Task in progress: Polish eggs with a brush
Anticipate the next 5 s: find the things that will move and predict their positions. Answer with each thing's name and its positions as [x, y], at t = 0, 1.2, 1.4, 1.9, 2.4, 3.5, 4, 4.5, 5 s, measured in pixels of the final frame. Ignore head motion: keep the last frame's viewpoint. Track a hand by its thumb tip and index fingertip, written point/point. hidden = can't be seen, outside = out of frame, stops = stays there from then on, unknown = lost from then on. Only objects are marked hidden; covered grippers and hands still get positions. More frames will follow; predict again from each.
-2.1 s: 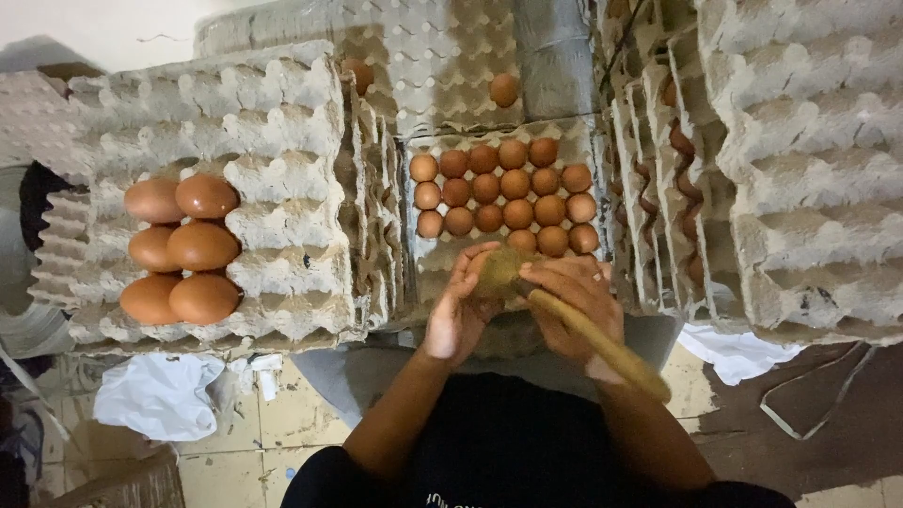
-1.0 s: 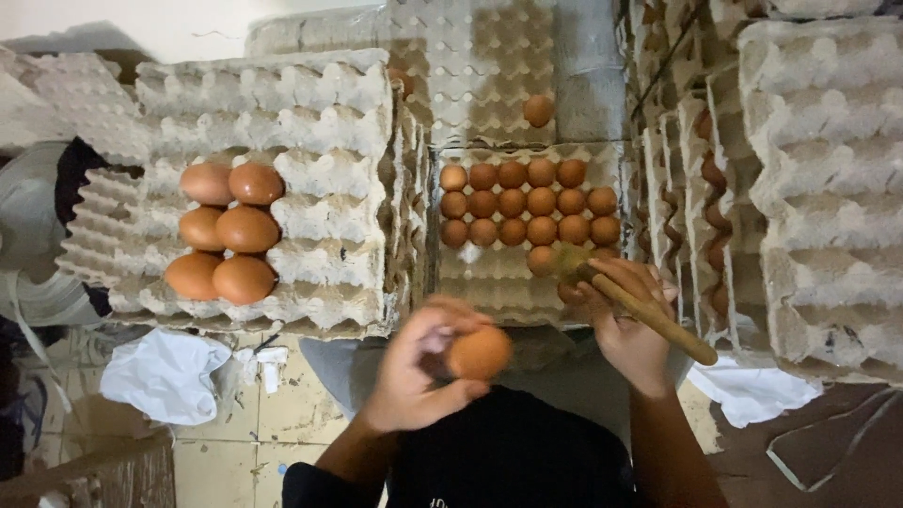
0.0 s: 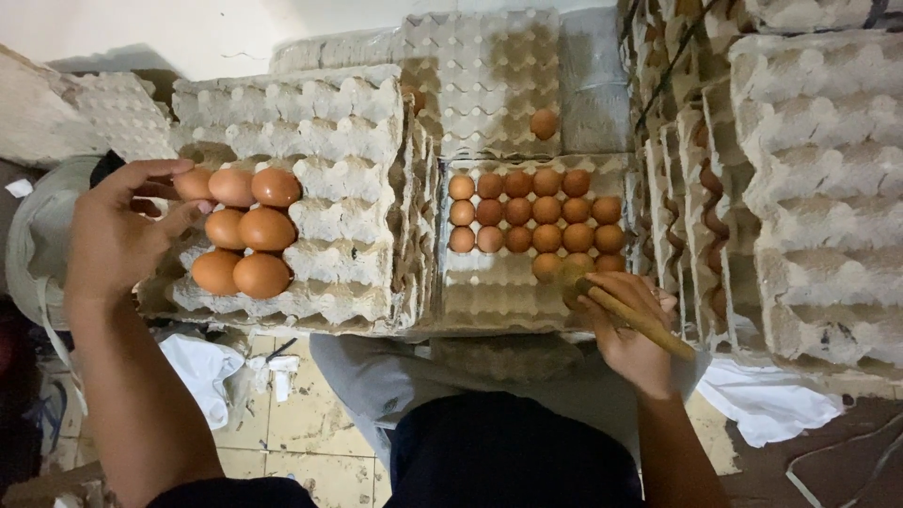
wooden-handled brush: [626, 313] [642, 316] [637, 316] [636, 319] [620, 315] [646, 331] [638, 315] [637, 315] [663, 296]
brown egg: [490, 238] hidden hidden [509, 227] [517, 245] [535, 270] [539, 284] [534, 281] [541, 291]
left hand: [207, 204]/[190, 169] [513, 256]/[508, 226] [514, 247]/[509, 225] [516, 233]/[506, 207] [535, 272]/[506, 226] [517, 265]/[537, 248] [528, 276]/[546, 263] [527, 279]/[543, 256] [534, 290]/[544, 270]
right hand: [584, 300]/[590, 281] [596, 300]/[614, 286] [588, 297]/[603, 283] [585, 301]/[596, 282] [582, 297]/[590, 288] [568, 315]/[574, 297] [575, 291]/[583, 281] [557, 304]/[576, 288] [586, 285]/[605, 279]

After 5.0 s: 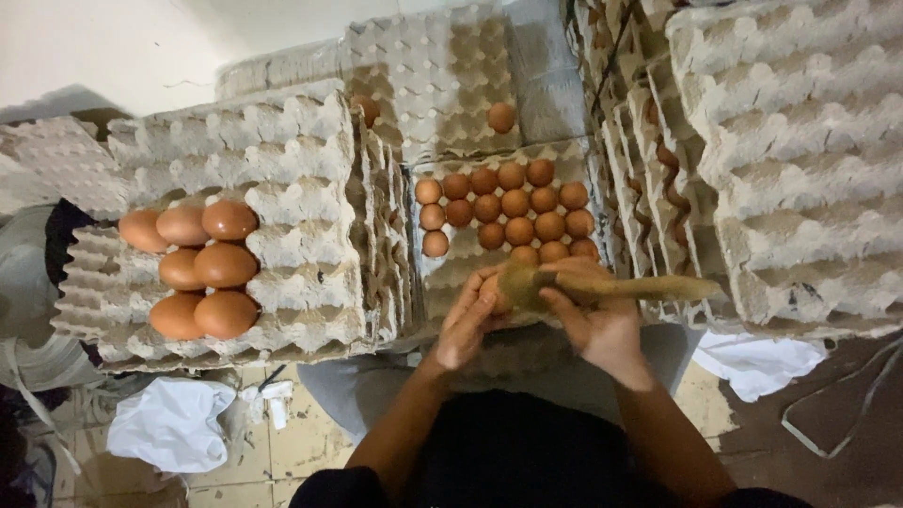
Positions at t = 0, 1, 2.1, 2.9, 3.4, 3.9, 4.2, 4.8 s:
wooden-handled brush: [607, 286] [567, 307] [600, 317] [575, 302] [565, 330] [562, 315] [568, 315] [605, 291]
brown egg: [495, 294] [485, 281] [496, 280] [485, 297] [478, 286] [485, 282] [482, 291] [85, 344]
left hand: [488, 294]/[499, 271] [466, 275]/[492, 260] [500, 299]/[494, 257] [493, 313]/[496, 271] [464, 290]/[478, 264] [466, 283]/[490, 267] [464, 281]/[495, 272] [108, 360]/[40, 348]
right hand: [533, 284]/[550, 276] [514, 300]/[523, 285] [521, 309]/[530, 300] [521, 296]/[528, 284] [508, 316]/[503, 297] [511, 300]/[516, 286] [510, 302]/[517, 281] [546, 286]/[547, 276]

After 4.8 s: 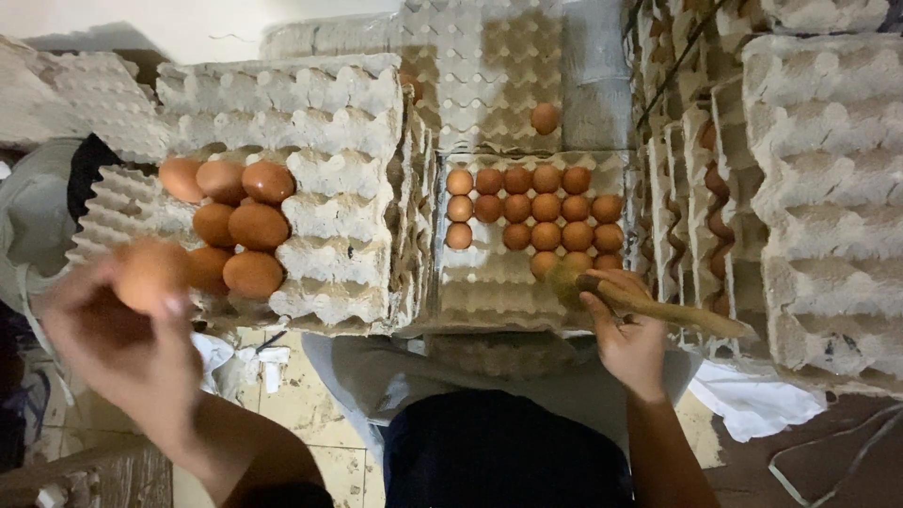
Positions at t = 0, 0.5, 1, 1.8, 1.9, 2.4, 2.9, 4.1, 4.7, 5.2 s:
wooden-handled brush: [649, 306] [637, 306] [637, 306] [652, 317] [650, 315] [669, 324] [651, 318] [633, 311] [600, 329] [631, 315]
brown egg: [151, 275] [175, 224] [194, 218] stops
brown egg: [516, 236] [516, 236] [516, 236] [516, 236] [524, 232] [531, 253] [546, 272] [526, 269] stops
left hand: [169, 295]/[105, 272] [184, 231]/[162, 201] [89, 338]/[92, 341] [519, 247]/[521, 227] [532, 246]/[524, 219] [544, 269]/[531, 226] [553, 287]/[562, 245] [510, 261]/[537, 251] [516, 257]/[543, 240] [517, 261]/[541, 247]
right hand: [587, 292]/[590, 282] [583, 296]/[590, 290] [586, 295]/[589, 286] [599, 302]/[609, 291] [596, 299]/[607, 289] [601, 293]/[616, 277] [591, 292]/[595, 280] [569, 293]/[574, 271] [553, 310]/[544, 291] [571, 288]/[579, 266]

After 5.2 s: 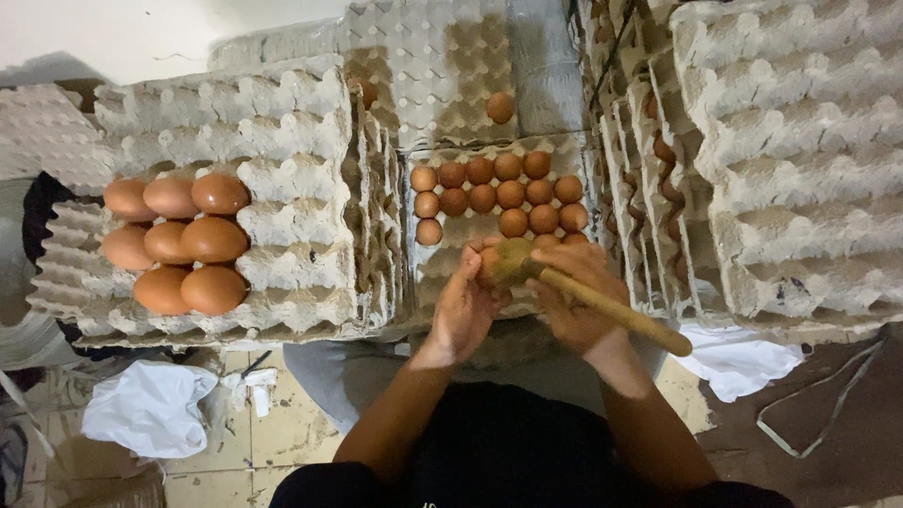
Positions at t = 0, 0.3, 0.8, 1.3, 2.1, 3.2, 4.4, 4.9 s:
wooden-handled brush: [590, 298] [594, 294] [574, 325] [582, 302] [617, 297] [593, 283] [637, 302] [635, 302]
brown egg: [491, 262] [493, 263] [494, 267] [488, 269] [498, 270] [248, 284] [269, 243] [269, 243]
left hand: [476, 258]/[499, 242] [477, 255]/[494, 238] [475, 260]/[495, 247] [478, 261]/[499, 238] [504, 290]/[499, 253] [279, 297]/[220, 281] [517, 271]/[527, 245] [517, 267]/[500, 228]
right hand: [530, 278]/[536, 256] [533, 274]/[537, 253] [507, 316]/[507, 294] [526, 285]/[532, 266] [535, 290]/[546, 277] [545, 280]/[547, 267] [582, 276]/[597, 258] [581, 281]/[596, 261]

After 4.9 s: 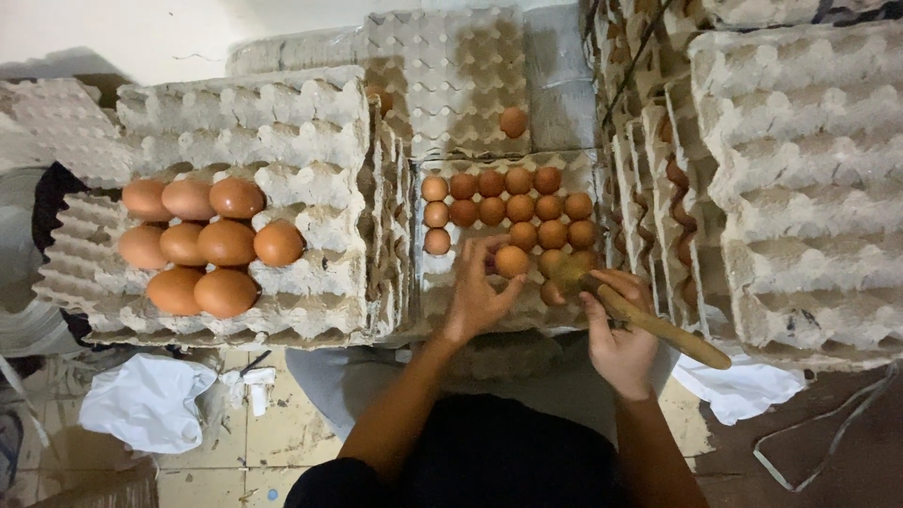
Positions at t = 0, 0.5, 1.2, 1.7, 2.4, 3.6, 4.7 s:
wooden-handled brush: [638, 316] [617, 311] [611, 346] [607, 312] [600, 323] [593, 327] [631, 322]
light brown egg: [511, 261] [488, 269] [504, 280] [513, 287] [497, 293] [495, 289] [507, 290]
left hand: [521, 276]/[505, 236] [483, 269]/[491, 256] [514, 299]/[500, 260] [520, 298]/[519, 268] [485, 291]/[505, 263] [481, 281]/[502, 259] [516, 311]/[511, 268]
right hand: [585, 292]/[601, 274] [566, 289]/[578, 273] [538, 323]/[544, 302] [554, 286]/[561, 278] [539, 303]/[544, 295] [534, 299]/[541, 277] [542, 308]/[557, 295]

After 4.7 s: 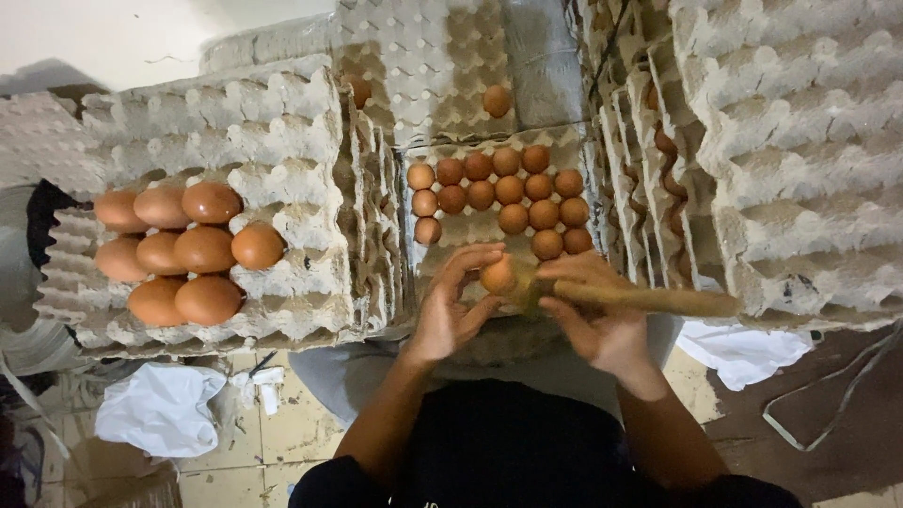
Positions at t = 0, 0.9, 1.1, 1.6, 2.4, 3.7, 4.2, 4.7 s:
wooden-handled brush: [624, 298] [594, 284] [582, 306] [565, 320] [584, 285] [647, 316] [657, 325] [633, 317]
light brown egg: [498, 274] [493, 280] [492, 273] [492, 270] [247, 321] [256, 308] stops
brown egg: [537, 275] [537, 275] [537, 275] [537, 275] [537, 275] hidden [535, 279] [471, 266]
left hand: [508, 295]/[499, 252] [481, 281]/[494, 250] [479, 276]/[497, 254] [477, 270]/[512, 261] [274, 331]/[232, 312] [557, 302]/[555, 283] [542, 281]/[535, 260] [469, 275]/[463, 247]
right hand: [533, 290]/[546, 275] [522, 281]/[537, 275] [511, 301]/[527, 298] [522, 302]/[515, 285] [544, 275]/[543, 253] [583, 279]/[597, 258] [588, 285]/[605, 266] [575, 288]/[587, 266]

